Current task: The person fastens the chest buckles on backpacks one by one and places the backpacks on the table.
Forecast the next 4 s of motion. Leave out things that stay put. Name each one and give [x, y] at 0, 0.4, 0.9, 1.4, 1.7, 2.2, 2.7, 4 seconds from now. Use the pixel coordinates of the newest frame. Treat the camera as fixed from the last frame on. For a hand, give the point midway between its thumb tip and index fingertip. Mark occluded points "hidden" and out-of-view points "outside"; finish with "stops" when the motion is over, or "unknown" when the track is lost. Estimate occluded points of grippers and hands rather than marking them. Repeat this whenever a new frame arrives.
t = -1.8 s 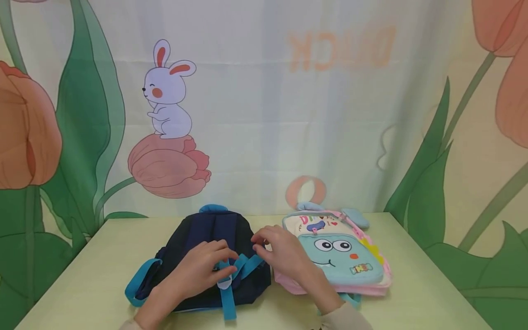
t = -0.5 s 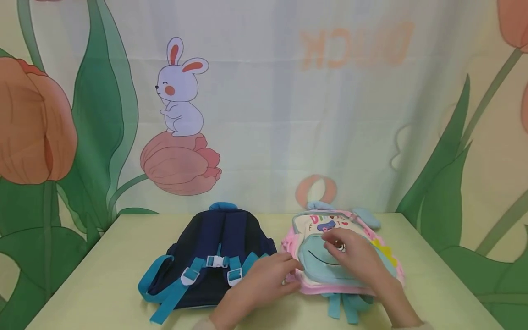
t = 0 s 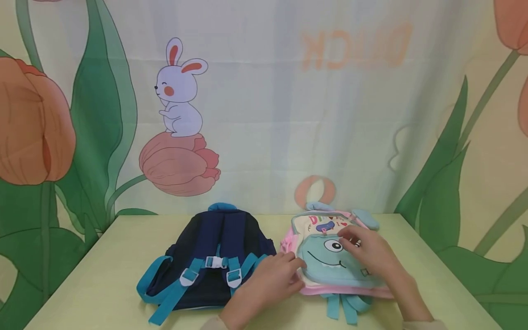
left hand: [301, 267] [296, 264] [295, 265] [297, 267] [298, 266] [299, 265] [302, 259] [299, 237]
right hand: [333, 234] [344, 235] [356, 237] [369, 242] [367, 245] [364, 248] stops

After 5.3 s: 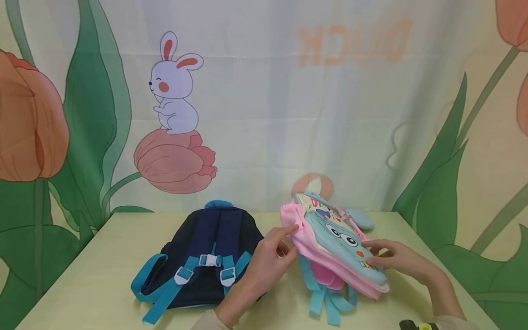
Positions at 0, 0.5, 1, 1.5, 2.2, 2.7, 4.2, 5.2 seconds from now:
pink and teal cartoon backpack: [335, 247] [330, 246] [326, 245] [324, 240] [318, 234] [315, 231] [333, 217] [347, 221]
left hand: [295, 231] [296, 228] [296, 222] [305, 215] [311, 207] [324, 215] [334, 229] [353, 245]
right hand: [357, 245] [354, 246] [349, 246] [344, 246] [336, 244] [333, 245] [358, 205] [369, 197]

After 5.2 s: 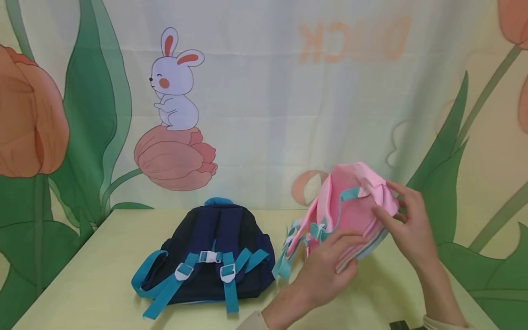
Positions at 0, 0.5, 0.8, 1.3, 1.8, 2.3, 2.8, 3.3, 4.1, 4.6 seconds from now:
pink and teal cartoon backpack: [347, 218] [354, 224] [356, 227] [352, 234] [344, 242] [341, 247] stops
left hand: [353, 242] [314, 222] [308, 227] [310, 233] [310, 238] [312, 243] [312, 242] [311, 240] [307, 239] [308, 237]
right hand: [370, 194] [380, 195] [388, 200] [389, 216] [382, 238] [375, 233] [327, 228] [317, 234] [316, 248] [318, 247]

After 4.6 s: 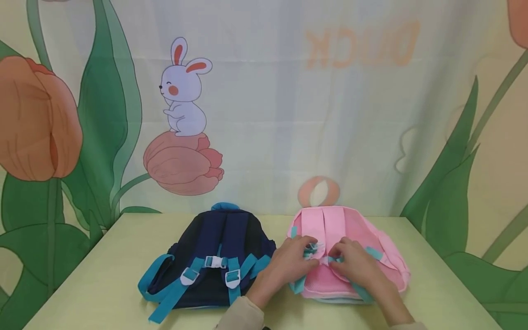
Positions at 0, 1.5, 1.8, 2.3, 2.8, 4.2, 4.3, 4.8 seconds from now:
right hand: [325, 255] [331, 241] [334, 237] [331, 236] [327, 239] stops

